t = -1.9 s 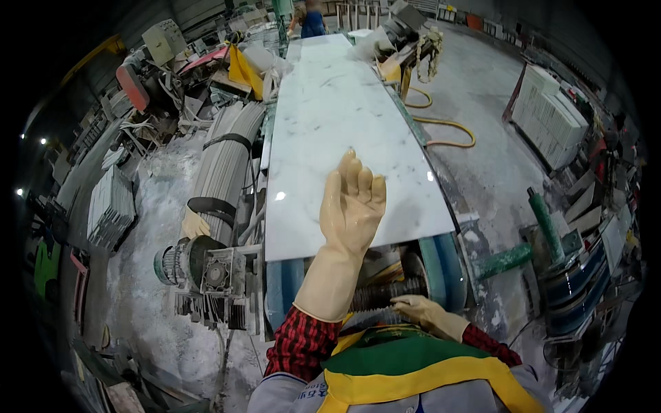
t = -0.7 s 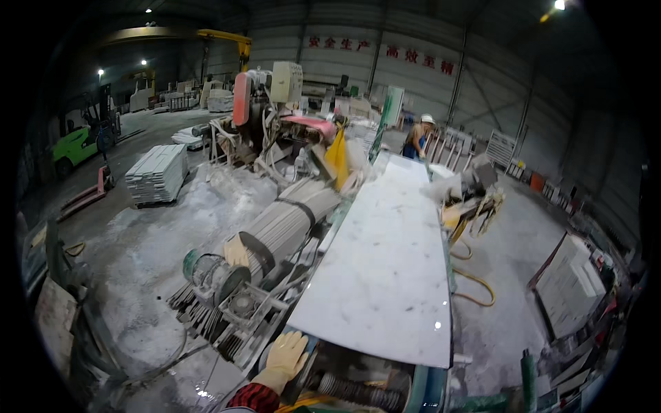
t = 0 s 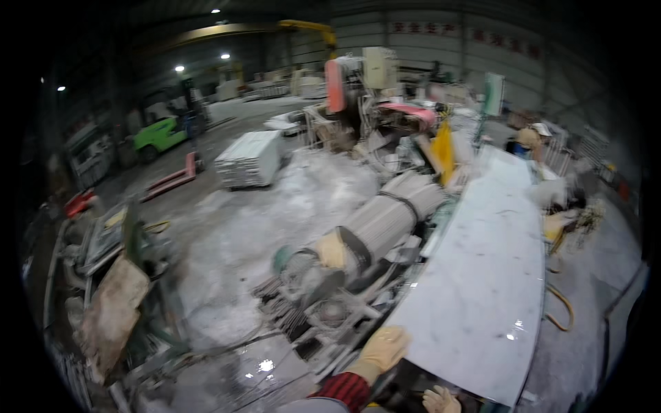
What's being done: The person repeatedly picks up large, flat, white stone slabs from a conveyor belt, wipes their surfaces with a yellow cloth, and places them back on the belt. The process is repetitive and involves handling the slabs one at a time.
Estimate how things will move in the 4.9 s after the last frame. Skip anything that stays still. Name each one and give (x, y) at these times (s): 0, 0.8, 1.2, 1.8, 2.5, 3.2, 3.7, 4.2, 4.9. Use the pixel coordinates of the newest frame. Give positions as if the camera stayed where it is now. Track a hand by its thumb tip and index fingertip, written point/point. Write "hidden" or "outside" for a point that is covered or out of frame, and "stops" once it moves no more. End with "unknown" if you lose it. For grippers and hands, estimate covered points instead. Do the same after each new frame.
white marble slab: (467, 346) (467, 346) (466, 350) (449, 382) (445, 406) outside hidden hidden hidden
left hand: (405, 349)/(409, 335) (394, 352)/(402, 339) (387, 351)/(397, 339) (378, 390)/(385, 374) (430, 363)/(432, 346) (464, 406)/(451, 393) outside unknown
right hand: (443, 394)/(433, 390) (437, 385)/(419, 389) (434, 376)/(427, 373) (418, 405)/(410, 399) outside outside unknown

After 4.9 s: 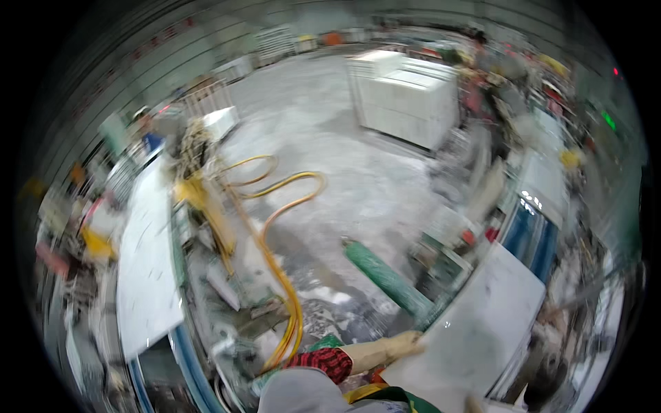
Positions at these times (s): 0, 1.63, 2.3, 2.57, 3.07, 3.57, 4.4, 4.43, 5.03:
white marble slab: (475, 330) (532, 260) (526, 264) stops
left hand: (419, 349)/(418, 346) (466, 306)/(462, 308) (471, 307)/(471, 321) (329, 371)/(338, 377) (210, 405)/(224, 401) outside (158, 393)/(149, 385) (157, 390)/(148, 382) (158, 383)/(149, 374)
right hand: (486, 375)/(478, 370) (505, 342)/(494, 340) (524, 320)/(518, 318) (517, 315)/(506, 314) (282, 373)/(277, 378) (195, 387)/(203, 386) (207, 339)/(201, 325) (208, 339)/(201, 326) (210, 340)/(208, 327)

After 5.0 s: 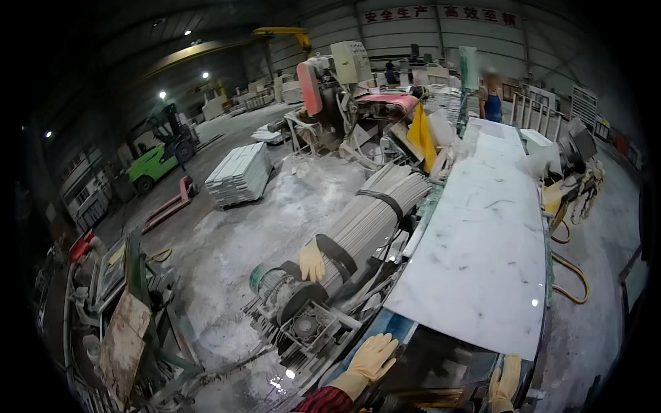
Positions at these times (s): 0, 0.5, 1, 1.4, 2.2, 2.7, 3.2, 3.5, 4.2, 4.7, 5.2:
left hand: (394, 358)/(395, 340) (391, 358)/(393, 341) (254, 148)/(254, 145) (384, 298)/(384, 281) (402, 338)/(407, 321) (400, 339)/(405, 321) (398, 339)/(401, 320) (397, 341)/(400, 323) stops
right hand: (499, 372)/(509, 359) (498, 371)/(506, 359) (491, 371)/(497, 365) (487, 372)/(496, 365) (512, 364)/(519, 357) (506, 366)/(515, 353) (507, 366)/(516, 353) (505, 369)/(513, 357) stops

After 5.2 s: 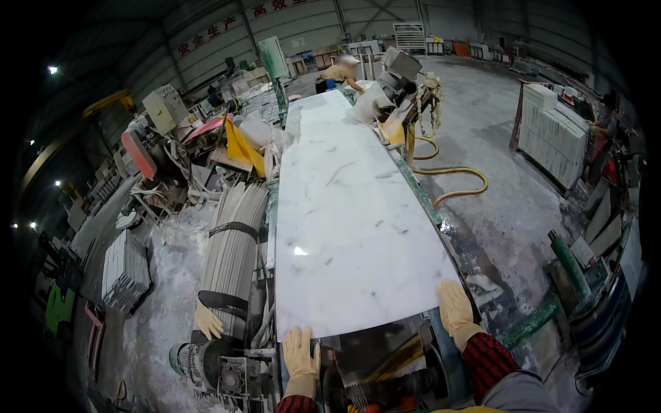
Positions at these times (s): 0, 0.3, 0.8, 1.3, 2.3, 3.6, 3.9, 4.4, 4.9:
left hand: (319, 346)/(306, 330) (318, 347)/(306, 331) (318, 349)/(306, 332) (319, 351)/(307, 335) (164, 277)/(152, 261) (311, 354)/(303, 339) (310, 355)/(302, 339) stops
right hand: (440, 296)/(442, 288) (440, 297)/(442, 291) (441, 299)/(443, 293) (441, 302)/(441, 292) (437, 304)/(437, 294) (443, 315)/(441, 301) stops

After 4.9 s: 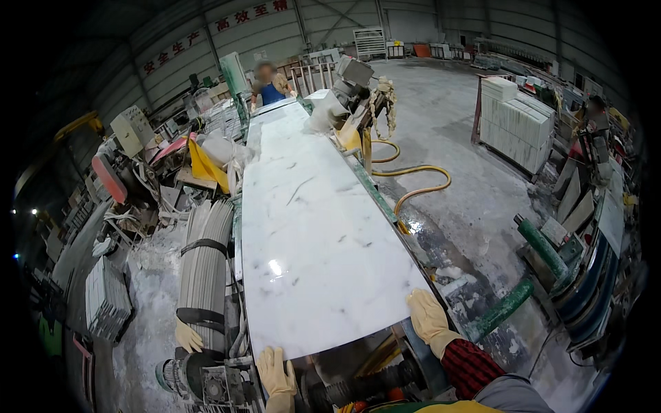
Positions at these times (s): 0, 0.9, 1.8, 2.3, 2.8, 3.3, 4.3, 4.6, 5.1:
white marble slab: (330, 294) (330, 294) (330, 294) (330, 294) (330, 294) (338, 311) (367, 384) (388, 372) (455, 341)
left hand: (289, 363)/(278, 350) (292, 365)/(279, 352) (294, 368)/(282, 356) (294, 370)/(282, 357) (301, 378)/(290, 368) (313, 403)/(302, 390) (341, 369)/(333, 348) (322, 368)/(306, 356) (356, 378)/(338, 371)
right hand: (413, 309)/(410, 298) (415, 311)/(412, 302) (417, 313)/(414, 304) (416, 319)/(415, 306) (418, 317)/(417, 306) (361, 333)/(352, 336) (401, 411)/(399, 402) (372, 407)/(364, 410) (435, 398)/(430, 384)

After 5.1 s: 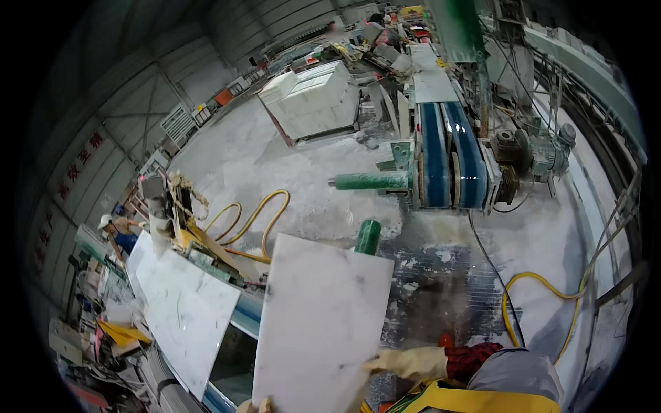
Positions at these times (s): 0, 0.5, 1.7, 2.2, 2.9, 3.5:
white marble slab: (322, 325) (423, 224) (448, 152) (447, 141) (444, 122) (448, 124)
left hand: (269, 401)/(262, 403) (375, 270)/(380, 279) (419, 209)/(418, 219) (423, 196)/(430, 207) (425, 168)/(433, 174) (424, 167)/(422, 166)
right hand: (362, 371)/(355, 362) (463, 236)/(456, 217) (481, 210)/(481, 216) (480, 196)/(471, 211) (474, 171)/(470, 176) (471, 163)/(463, 170)

